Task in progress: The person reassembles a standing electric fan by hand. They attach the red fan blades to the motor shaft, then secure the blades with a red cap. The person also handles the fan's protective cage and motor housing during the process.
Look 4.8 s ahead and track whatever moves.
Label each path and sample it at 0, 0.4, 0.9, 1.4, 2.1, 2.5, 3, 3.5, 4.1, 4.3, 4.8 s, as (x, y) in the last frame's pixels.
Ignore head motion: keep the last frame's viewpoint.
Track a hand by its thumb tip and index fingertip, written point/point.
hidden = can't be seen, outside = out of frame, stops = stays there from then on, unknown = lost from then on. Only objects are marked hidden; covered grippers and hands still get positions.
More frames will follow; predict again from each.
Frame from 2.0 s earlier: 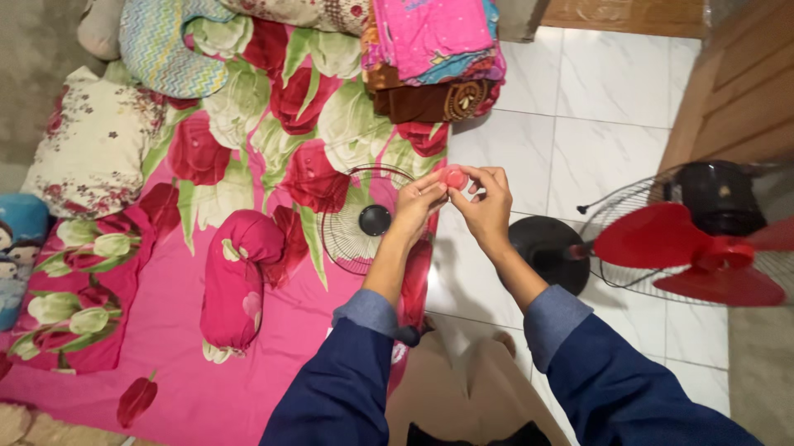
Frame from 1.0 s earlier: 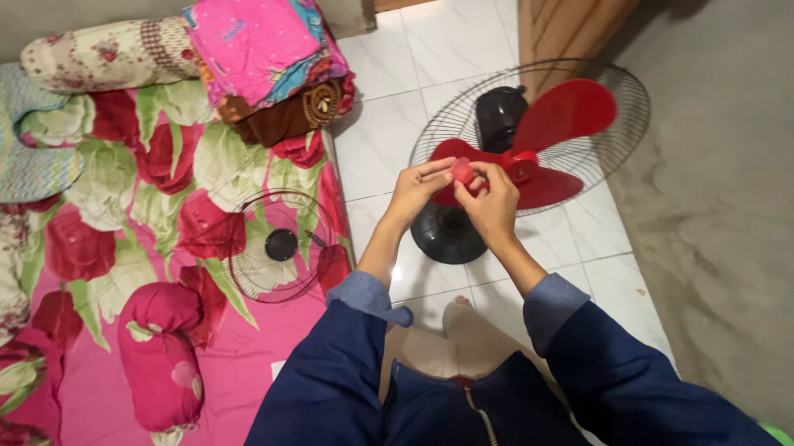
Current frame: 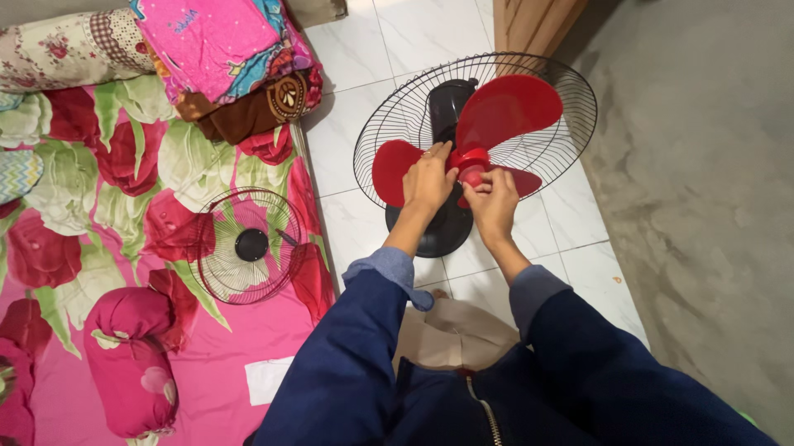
left hand: (455, 170)/(448, 141) (455, 170)/(446, 162) stops
right hand: (466, 183)/(480, 179) (461, 182)/(479, 181) (469, 172)/(474, 183) (478, 170)/(469, 177) (486, 172)/(470, 181) (467, 174)/(466, 178) (476, 165)/(466, 181) (478, 170)/(462, 184) (469, 167)/(476, 164) (460, 184)/(472, 170) (462, 174)/(476, 179)

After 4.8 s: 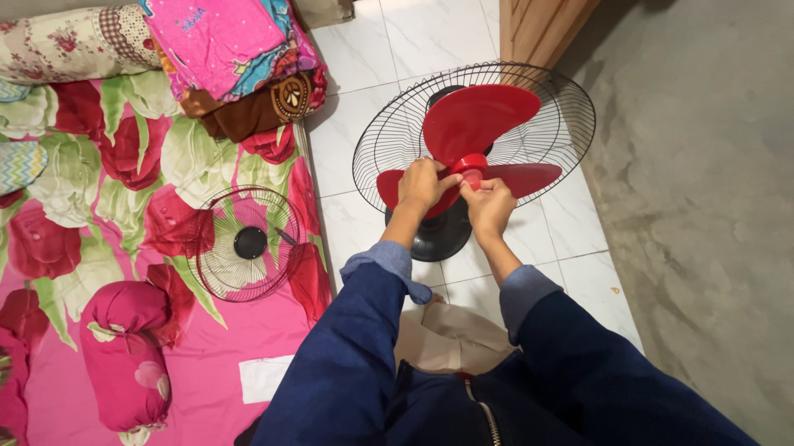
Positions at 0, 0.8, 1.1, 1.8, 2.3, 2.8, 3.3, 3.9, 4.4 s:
right hand: (464, 182)/(478, 187) (480, 173)/(466, 189) (482, 176)/(460, 191) (459, 189)/(478, 179) (473, 174)/(468, 187) (485, 179)/(461, 193) (462, 182)/(479, 182) (485, 180)/(463, 191) (479, 177)/(467, 187)

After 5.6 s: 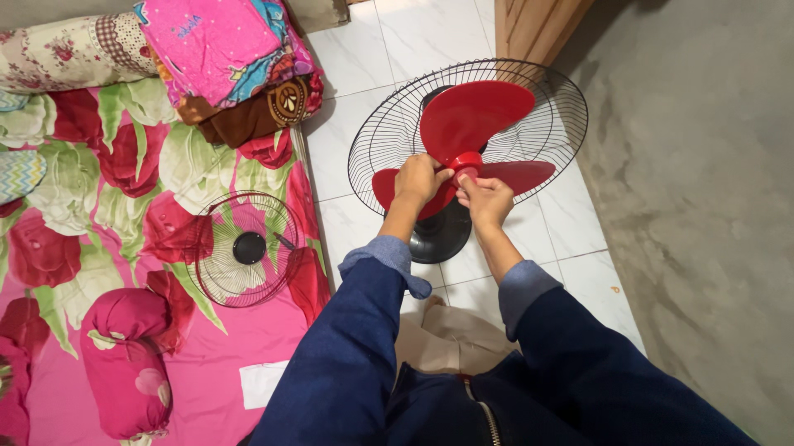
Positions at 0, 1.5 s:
right hand: (465, 175)/(470, 182) (464, 195)/(463, 185)

